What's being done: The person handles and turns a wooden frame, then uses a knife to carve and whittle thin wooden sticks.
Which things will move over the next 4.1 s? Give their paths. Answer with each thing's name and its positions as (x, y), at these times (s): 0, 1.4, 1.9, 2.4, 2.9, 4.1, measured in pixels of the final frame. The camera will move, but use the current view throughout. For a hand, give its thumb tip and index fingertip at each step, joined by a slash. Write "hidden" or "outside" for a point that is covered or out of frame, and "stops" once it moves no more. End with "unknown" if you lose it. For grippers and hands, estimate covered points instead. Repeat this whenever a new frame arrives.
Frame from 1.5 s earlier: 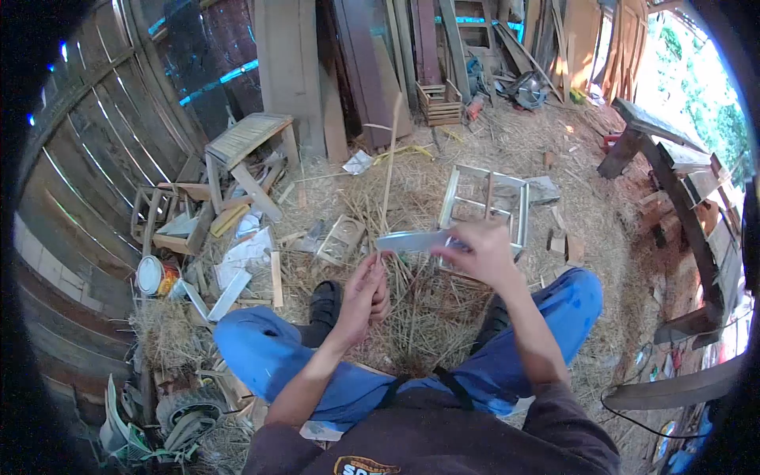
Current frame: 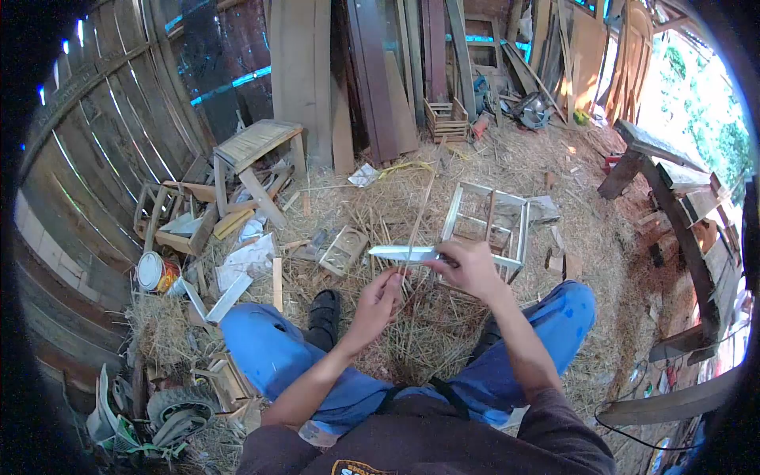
knife with a steel blade: (411, 254) (405, 271) (420, 250) (410, 253) (418, 239) (406, 261)
thin wooden stick: (414, 232) (415, 213) (392, 206) (417, 224) (392, 255) (407, 259)
right hand: (429, 263)/(439, 254) (420, 281)/(428, 264) (436, 266)/(448, 251) (432, 261)/(442, 248) (433, 253)/(446, 243) (428, 271)/(438, 263)

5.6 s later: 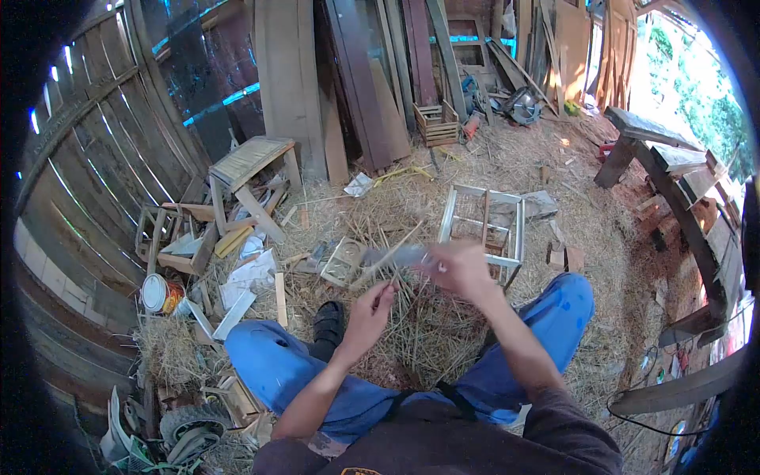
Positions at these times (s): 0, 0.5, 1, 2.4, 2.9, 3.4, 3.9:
knife with a steel blade: (401, 256) (413, 262) (420, 222) (431, 226) (438, 228) (393, 260) (386, 275)
thin wooden stick: (389, 283) (393, 277) (401, 266) (369, 251) (371, 251) (407, 245) (406, 249)
left hand: (390, 289)/(394, 287) (392, 286)/(396, 282) (395, 292)/(397, 284) (368, 266)/(366, 271) (364, 264)/(361, 259) (391, 280)/(397, 273) (390, 286)/(397, 288)
right hand: (425, 255)/(434, 249) (417, 267)/(420, 264) (435, 237)/(443, 229) (437, 239)/(439, 247) (445, 233)/(461, 238) (409, 270)/(419, 257) (410, 283)/(417, 276)

